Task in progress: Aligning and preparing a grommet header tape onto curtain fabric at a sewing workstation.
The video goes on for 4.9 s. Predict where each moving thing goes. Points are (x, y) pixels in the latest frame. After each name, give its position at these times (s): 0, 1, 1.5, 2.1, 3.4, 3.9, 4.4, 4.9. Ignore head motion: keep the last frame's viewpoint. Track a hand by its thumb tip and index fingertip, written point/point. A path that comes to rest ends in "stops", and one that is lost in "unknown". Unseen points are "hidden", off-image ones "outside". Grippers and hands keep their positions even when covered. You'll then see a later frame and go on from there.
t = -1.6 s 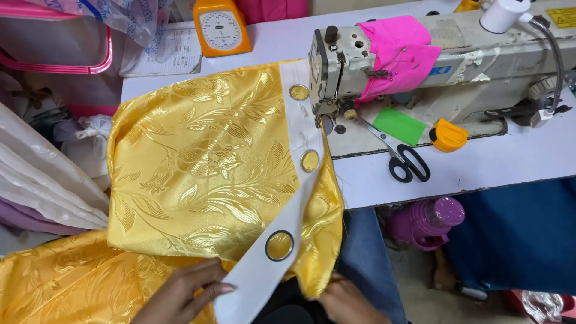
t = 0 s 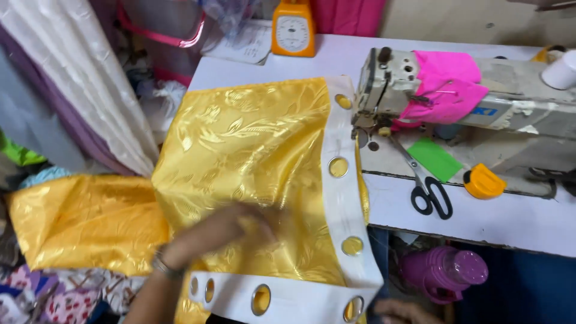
gold floral curtain fabric: (252, 176) (243, 144) (249, 145) (255, 151) (243, 146) (238, 150) (236, 148) (239, 139)
white grommet header tape: (356, 257) (334, 218) (312, 197) (344, 201) (331, 194) (331, 188) stops
left hand: (246, 227)/(271, 220) (283, 183)/(311, 161) (308, 173)/(299, 185) (332, 230)/(359, 211) (317, 225)/(349, 213) (315, 222)/(347, 211) (314, 214)/(348, 202) (314, 203)/(350, 189)
right hand: (385, 309)/(375, 297) (351, 294)/(351, 297) (354, 232)/(363, 241) (351, 265)/(357, 235) (334, 266)/(341, 270) (338, 261)/(345, 263) (342, 251)/(349, 250) (343, 232)/(349, 242)

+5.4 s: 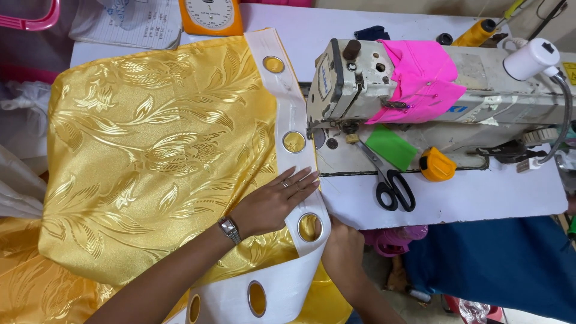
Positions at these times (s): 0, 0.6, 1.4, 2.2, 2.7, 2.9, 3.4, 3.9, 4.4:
gold floral curtain fabric: (171, 162) (167, 161) (183, 165) (207, 163) (196, 165) (188, 160) (178, 161) (173, 154) (176, 145)
white grommet header tape: (301, 198) (305, 194) (307, 202) (304, 198) (302, 197) (299, 193) (299, 187) (297, 173) (296, 163)
left hand: (280, 208)/(319, 184) (274, 205)/(282, 168) (102, 103)/(70, 75) (298, 227)/(330, 212) (299, 233)/(323, 216) (283, 231)/(321, 214) (288, 223)/(315, 206) (285, 208)/(313, 190) (286, 196)/(310, 176)
right hand: (316, 225)/(321, 226) (327, 231)/(327, 203) (334, 259)/(337, 239) (327, 263)/(329, 243) (325, 265)/(322, 246) (323, 261)/(322, 245) (320, 252)/(321, 234) (319, 237)/(320, 217) (319, 220)/(319, 201)

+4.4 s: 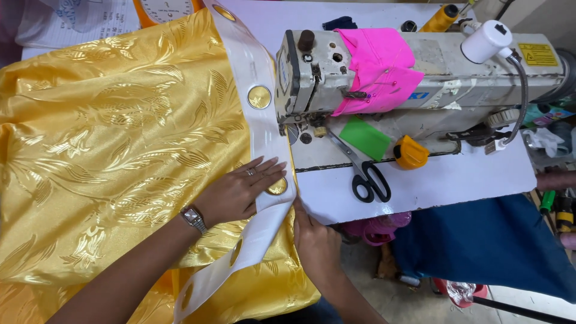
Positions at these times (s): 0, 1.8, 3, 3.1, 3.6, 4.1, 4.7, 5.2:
gold floral curtain fabric: (140, 153) (123, 201) (137, 198) (137, 198) (142, 177) (136, 183) (141, 178) (132, 178)
white grommet header tape: (273, 162) (225, 108) (296, 228) (299, 240) (282, 234) (284, 236) (282, 218) (276, 210)
left hand: (263, 196)/(285, 174) (62, 136)/(37, 104) (194, 273)/(210, 251) (233, 210)/(241, 222) (246, 256)/(256, 232) (275, 245)/(297, 219) (271, 246)/(301, 236) (271, 244)/(295, 234)
right hand: (299, 218)/(297, 198) (349, 301)/(339, 290) (307, 270)/(289, 283) (320, 258)/(310, 321) (286, 244)/(287, 231) (302, 257)/(299, 257) (298, 284)/(299, 272) (299, 283)/(298, 278)

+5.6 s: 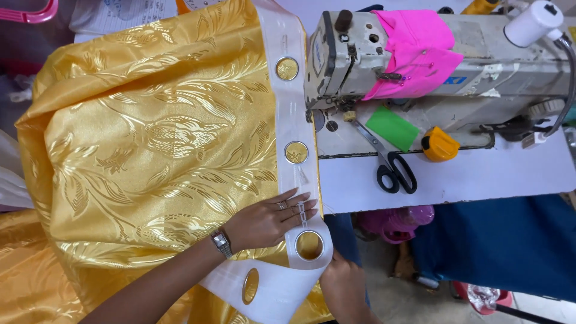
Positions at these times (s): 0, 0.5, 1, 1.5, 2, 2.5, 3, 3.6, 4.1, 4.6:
gold floral curtain fabric: (167, 157) (165, 152) (161, 146) (163, 143) (160, 154) (172, 152) (167, 151) (189, 155) (188, 151) (171, 155)
white grommet header tape: (300, 184) (297, 172) (298, 168) (300, 162) (301, 157) (305, 162) (305, 162) (299, 164) (300, 171) (296, 166)
left hand: (291, 220)/(316, 211) (288, 210)/(312, 194) (285, 191)/(311, 175) (286, 177)/(313, 161) (287, 167)/(305, 152) (116, 167)/(78, 137) (204, 164)/(223, 134) (300, 192)/(321, 174) (296, 201)/(324, 195) (292, 196)/(316, 188)
right hand: (328, 266)/(324, 259) (330, 248)/(326, 244) (331, 223)/(327, 223) (332, 205)/(328, 206) (324, 196)/(328, 171) (340, 238)/(348, 228) (326, 246)/(326, 227) (335, 255)/(327, 225) (332, 261)/(322, 224) (326, 245)/(322, 215)

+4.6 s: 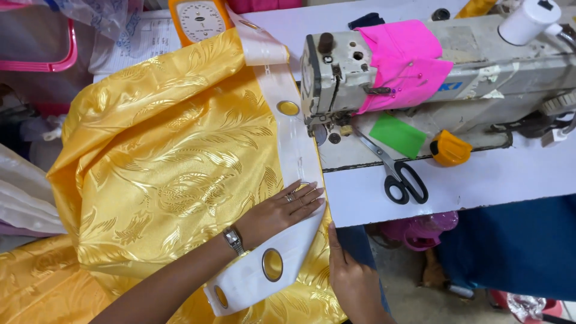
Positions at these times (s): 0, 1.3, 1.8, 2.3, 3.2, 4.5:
gold floral curtain fabric: (180, 180) (174, 186) (195, 199) (196, 188) (204, 193) (188, 178)
white grommet header tape: (301, 180) (292, 156) (289, 173) (289, 173) (318, 208) (319, 212)
left hand: (300, 210)/(323, 201) (287, 179)/(299, 158) (140, 196)/(94, 184) (130, 152)/(110, 125) outside (317, 230)/(339, 215)
right hand: (339, 257)/(332, 228) (325, 234)/(343, 206) unknown

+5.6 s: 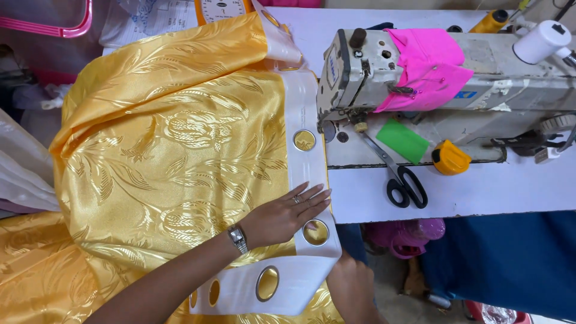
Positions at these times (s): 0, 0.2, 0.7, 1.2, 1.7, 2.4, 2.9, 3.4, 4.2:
gold floral curtain fabric: (184, 171) (184, 171) (182, 162) (188, 153) (188, 156) (185, 151) (197, 160) (212, 194) (193, 158)
white grommet header tape: (309, 189) (306, 183) (307, 170) (313, 155) (317, 156) (315, 147) (304, 150) stops
left hand: (309, 217)/(329, 203) (309, 211)/(328, 196) (302, 189)/(327, 178) (309, 199)/(326, 179) (295, 206)/(327, 179) (291, 197)/(324, 163) (174, 205)/(137, 183) (131, 120)/(99, 97) (263, 206)/(294, 172)
right hand: (337, 269)/(335, 266) (337, 261)/(334, 260) (341, 239)/(338, 244) (329, 231)/(333, 223) (329, 241)/(330, 221) (329, 223)/(330, 201) (324, 254)/(341, 232) unknown

